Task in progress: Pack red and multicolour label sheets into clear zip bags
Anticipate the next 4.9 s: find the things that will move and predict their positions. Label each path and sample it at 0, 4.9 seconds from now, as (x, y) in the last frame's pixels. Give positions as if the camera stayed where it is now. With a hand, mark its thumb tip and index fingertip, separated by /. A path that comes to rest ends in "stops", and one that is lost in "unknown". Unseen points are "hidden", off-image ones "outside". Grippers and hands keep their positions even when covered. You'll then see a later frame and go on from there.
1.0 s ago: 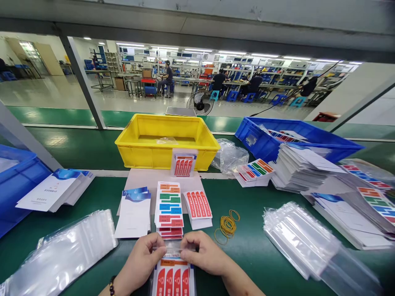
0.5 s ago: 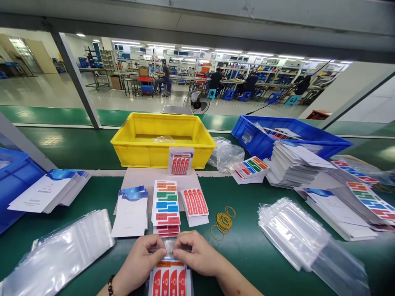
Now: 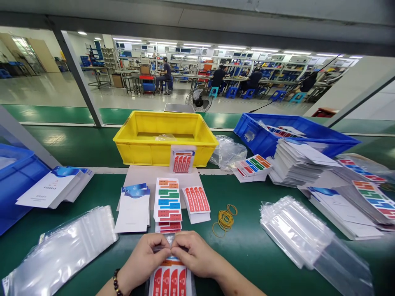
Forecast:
clear zip bag filled with label sheets: (170, 273) (171, 235)

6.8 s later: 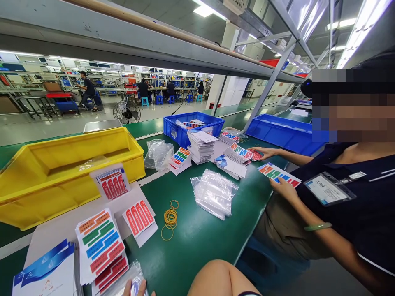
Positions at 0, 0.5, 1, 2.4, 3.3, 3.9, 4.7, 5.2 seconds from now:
white and blue booklet: (46, 275) (46, 275) (46, 275) (46, 275) (46, 275) (46, 275) outside outside
multicolour label sheet: (100, 242) (100, 242) (100, 242) (100, 242) (100, 242) (100, 242) (100, 247) (81, 294)

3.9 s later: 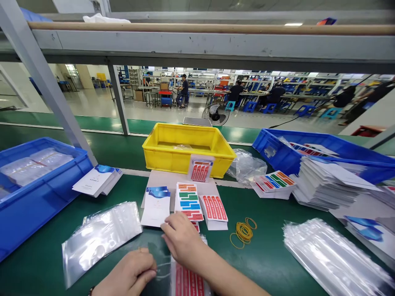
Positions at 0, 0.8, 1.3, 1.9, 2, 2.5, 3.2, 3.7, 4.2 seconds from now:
clear zip bag: (154, 267) hidden hidden hidden hidden hidden hidden (191, 255) (190, 264)
white and blue booklet: (156, 206) (185, 263) (188, 259) hidden hidden hidden hidden hidden hidden
multicolour label sheet: (189, 201) (188, 202) (191, 218) (186, 243) (186, 244) (186, 243) (186, 216) (226, 197) (209, 207)
red label sheet: (214, 207) (214, 207) (214, 207) (213, 206) (214, 206) (214, 205) (186, 244) (210, 208) (199, 226)
left hand: (152, 269)/(153, 282) (179, 264)/(191, 261) (181, 219)/(201, 231) (188, 226)/(190, 231) (188, 226)/(189, 231) (187, 227)/(189, 231) (188, 232)/(193, 232) (189, 245)/(190, 253) (191, 248)/(192, 256)
right hand: (166, 236)/(162, 233) (189, 219)/(186, 205) (200, 231)/(193, 228) (220, 218)/(215, 211) (220, 217)/(215, 212) (224, 214)/(216, 211) (199, 244)/(195, 231) (223, 207)/(220, 203) (211, 214)/(207, 210)

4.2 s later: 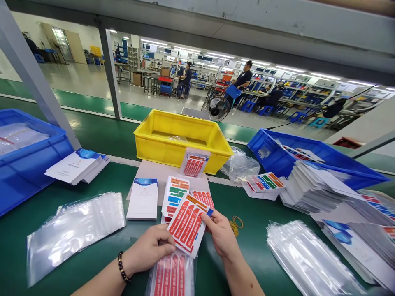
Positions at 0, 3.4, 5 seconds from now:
clear zip bag: (173, 265) (175, 256) (168, 281)
red label sheet: (186, 224) (181, 262) (170, 292)
left hand: (175, 248)/(175, 256) (172, 232)/(165, 231) unknown
right hand: (201, 213)/(197, 208) (179, 234)/(182, 237) (183, 233)/(186, 237)

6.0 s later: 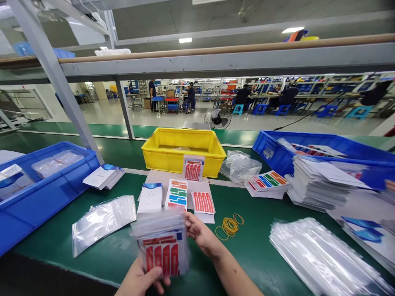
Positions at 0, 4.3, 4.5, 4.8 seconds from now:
right hand: (189, 238)/(174, 216) (185, 197)/(187, 187) (192, 211)/(191, 206) (193, 214)/(191, 211)

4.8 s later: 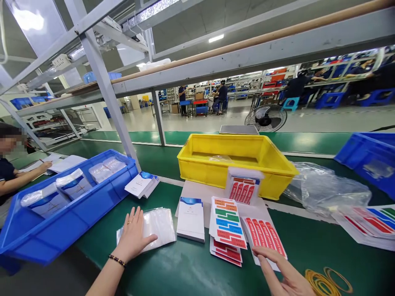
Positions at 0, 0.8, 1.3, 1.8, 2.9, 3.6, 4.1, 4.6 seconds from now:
clear zip bag: (151, 228) (155, 228) (203, 273) (195, 271) (229, 293) (228, 295) (242, 292) outside
white and blue booklet: (191, 218) (191, 218) (191, 218) (191, 218) (191, 218) (190, 221) (212, 267) (221, 280)
left hand: (157, 236)/(146, 211) (152, 234)/(149, 239) (204, 279)/(201, 294) (220, 261)/(215, 274) (218, 284)/(222, 286) (222, 291)/outside (204, 256)/(214, 249) (215, 261)/(227, 277)
right hand: (260, 258)/(255, 251) (252, 258)/(246, 255) (215, 284)/(206, 257) (219, 277)/(217, 278) (241, 294)/outside (191, 244)/(189, 231) (228, 250)/(220, 239) (239, 237)/(230, 233)

